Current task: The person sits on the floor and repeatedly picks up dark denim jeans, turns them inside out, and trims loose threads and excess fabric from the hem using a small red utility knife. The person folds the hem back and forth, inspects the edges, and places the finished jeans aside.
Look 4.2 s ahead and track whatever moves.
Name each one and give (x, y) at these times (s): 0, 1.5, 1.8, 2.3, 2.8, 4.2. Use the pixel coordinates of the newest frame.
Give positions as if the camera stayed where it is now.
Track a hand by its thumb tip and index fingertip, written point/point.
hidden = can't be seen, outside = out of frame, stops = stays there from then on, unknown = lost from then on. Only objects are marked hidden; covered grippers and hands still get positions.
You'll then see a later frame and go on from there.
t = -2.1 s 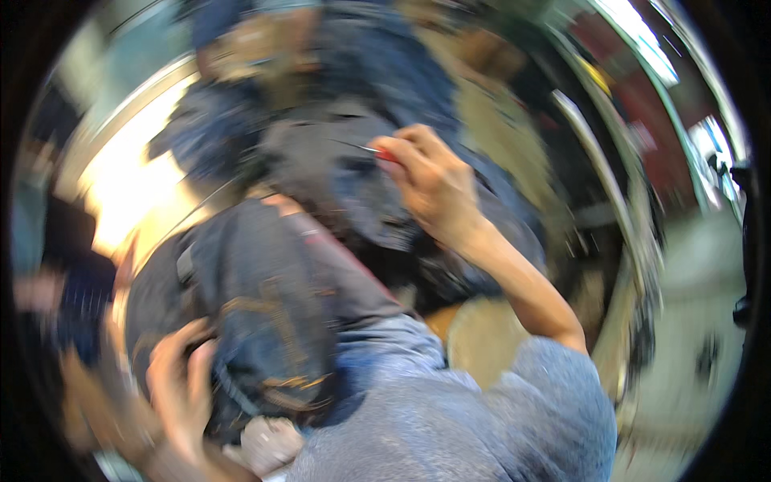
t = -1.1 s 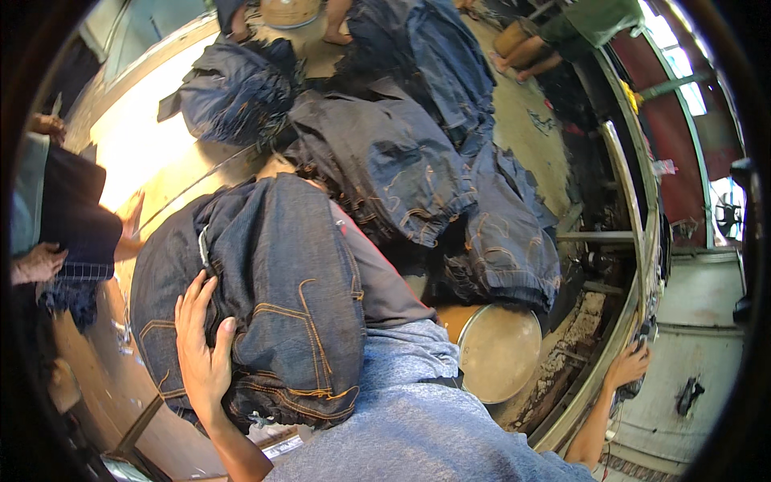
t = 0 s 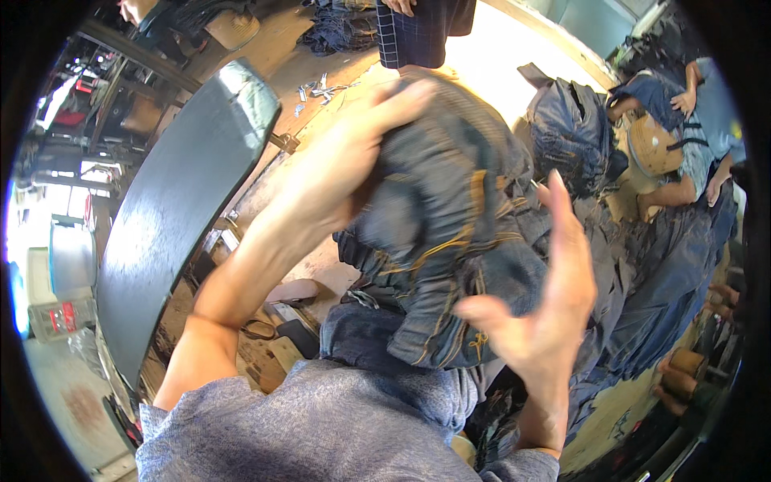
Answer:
dark denim jeans: (446, 217) (653, 154) (488, 212) (508, 208) (524, 214) (500, 225)
left hand: (415, 93)/(428, 98) (549, 5)/(569, 35) (419, 226)/(411, 157) (470, 236)/(516, 182) (510, 350)/(533, 298) (519, 220)/(530, 216)
right hand: (452, 286)/(563, 182) (721, 237)/(699, 185) (456, 384)/(441, 368) (494, 259)/(506, 223) (596, 221)/(584, 221) (537, 242)/(542, 221)

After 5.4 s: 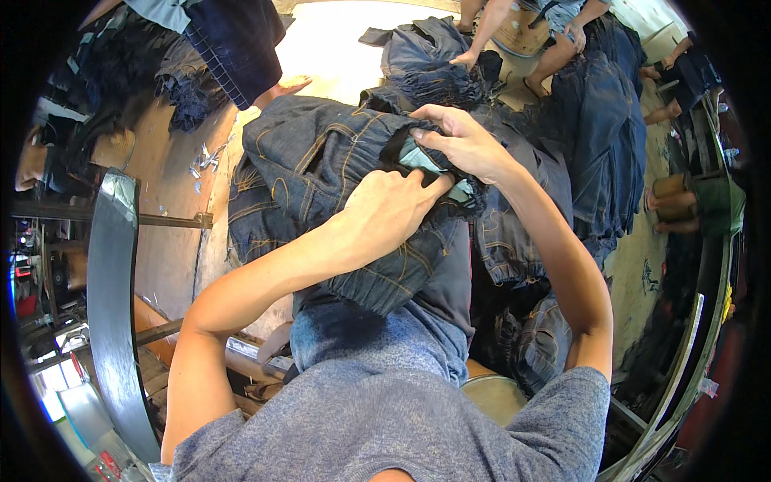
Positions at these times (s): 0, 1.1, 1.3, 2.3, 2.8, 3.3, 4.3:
dark denim jeans: (349, 157) (574, 126) (646, 171) hidden hidden hidden hidden
dark denim jeans: (385, 275) (398, 178) (413, 171) (376, 101) (532, 46) hidden hidden
dark denim jeans: hidden hidden hidden (356, 221) (356, 221) (356, 183) (370, 114)
left hand: (410, 202)/(446, 171) (417, 260)/(411, 210) (411, 267)/(423, 223) (364, 93)/(352, 73) (352, 314)/(403, 246) (344, 246)/(364, 219) (332, 82)/(346, 93)
right hand: (410, 136)/(401, 128) (650, 110)/(651, 102) (740, 214)/(746, 205) (379, 140)/(402, 77) (612, 4)/outside (564, 269)/(556, 230) (317, 141)/(345, 114)

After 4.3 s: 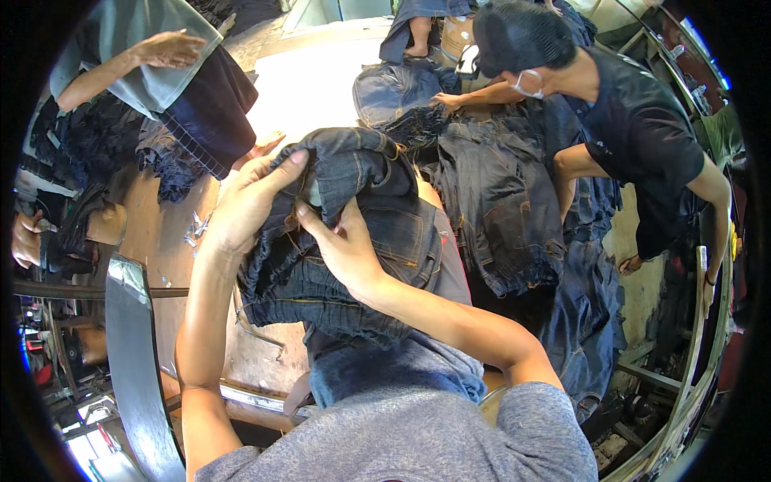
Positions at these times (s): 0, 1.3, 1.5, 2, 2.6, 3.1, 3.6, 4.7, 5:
dark denim jeans: (337, 175) (308, 173) (302, 180) (302, 178) (387, 119) (670, 133) hidden hidden hidden
dark denim jeans: (361, 283) (361, 283) (361, 283) (361, 283) (361, 283) (361, 283) (384, 252) (245, 136) (328, 140)
left hand: (298, 151)/(313, 156) (231, 85)/(253, 80) (230, 92)/(246, 88) (254, 110)/(253, 97) (250, 147)/(276, 120) (330, 305)/(350, 258) (299, 175)/(314, 185) (234, 121)/(253, 101) (268, 171)/(276, 162)
right hand: (297, 206)/(318, 175) (379, 148)/(356, 156) (364, 154)/(336, 148) (337, 256)/(346, 154) (416, 46)/(415, 42) unknown

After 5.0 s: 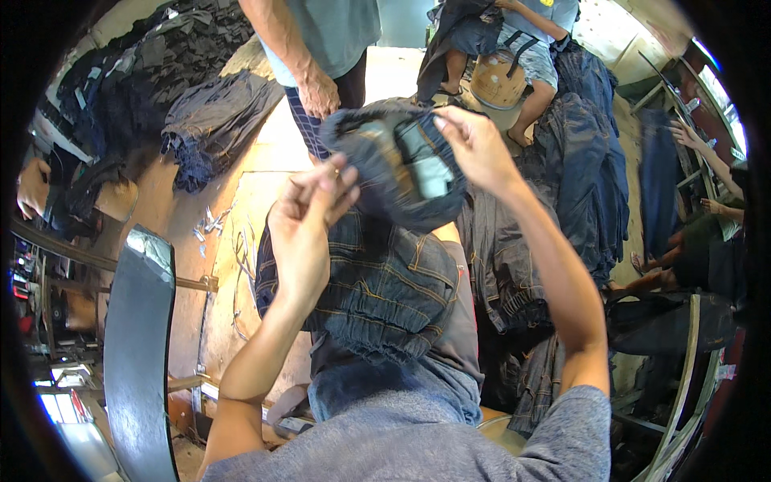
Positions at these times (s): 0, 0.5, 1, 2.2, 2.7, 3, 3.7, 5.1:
dark denim jeans: (395, 163) (555, 76) hidden hidden hidden hidden hidden hidden
dark denim jeans: (373, 289) (373, 289) (371, 264) (463, 143) (508, 169) (570, 106) hidden hidden
dark denim jeans: hidden hidden hidden (353, 259) (353, 259) (353, 259) (368, 275) (399, 197)
left hand: (324, 179)/(331, 172) (357, 320)/(358, 277) (357, 313)/(364, 285) (374, 136)/(369, 131) (508, 308)/(507, 257) (471, 304)/(475, 275) (339, 346)/(366, 305) (378, 271)/(394, 243)
right hand: (439, 124)/(432, 117) (620, 51)/(618, 43) (545, 271)/(541, 261) (490, 75)/(478, 62) (554, 101)/(536, 87) (640, 41)/(624, 31) (480, 287)/(473, 271) (455, 162)/(441, 140)

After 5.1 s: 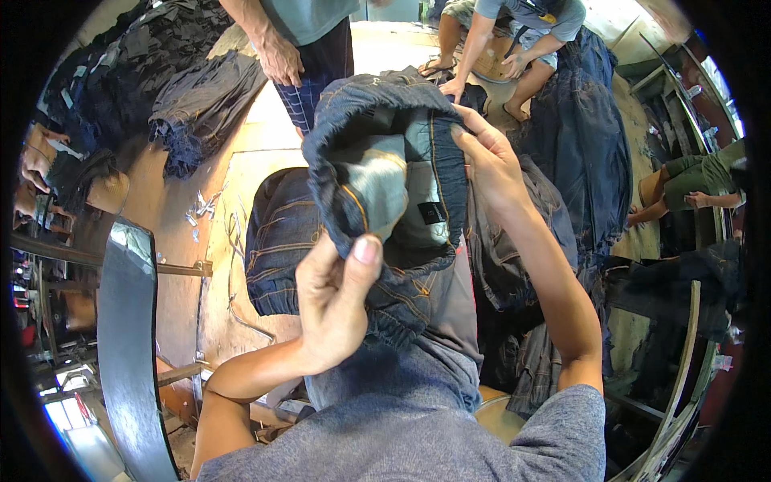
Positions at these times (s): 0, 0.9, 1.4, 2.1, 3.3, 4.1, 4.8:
dark denim jeans: (388, 169) (588, 127) hidden hidden hidden hidden hidden
dark denim jeans: (289, 247) (289, 247) (362, 244) (365, 68) (578, 158) hidden hidden
dark denim jeans: hidden hidden hidden (355, 250) (355, 250) (370, 178) (361, 122)
left hand: (366, 252)/(384, 220) (316, 300)/(328, 251) (308, 284)/(329, 254) outside (311, 318)/(338, 256) (358, 90)/(359, 111) (262, 120)/(283, 132)
right hand: (450, 132)/(435, 109) (659, 108)/(648, 88) (516, 272)/(522, 269) (456, 72)/(464, 55) (593, 179)/(579, 151) (416, 171)/(421, 187) (431, 108)/(407, 120)

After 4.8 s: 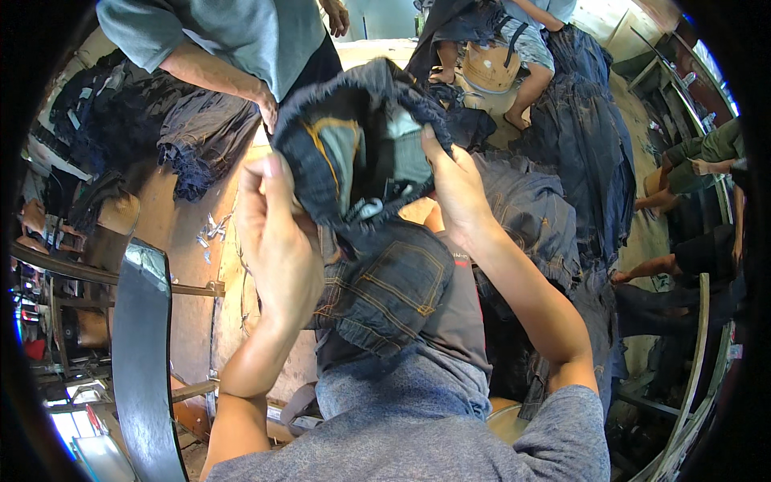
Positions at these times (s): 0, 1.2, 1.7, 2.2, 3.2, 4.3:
dark denim jeans: (385, 289) (385, 289) (321, 182) (315, 116) (320, 235) (318, 253)
left hand: (263, 150)/(283, 159) (356, 344)/(377, 311) (292, 124)/(315, 135) (225, 69)/(275, 53) (332, 279)/(299, 239) (385, 296)/(345, 270)

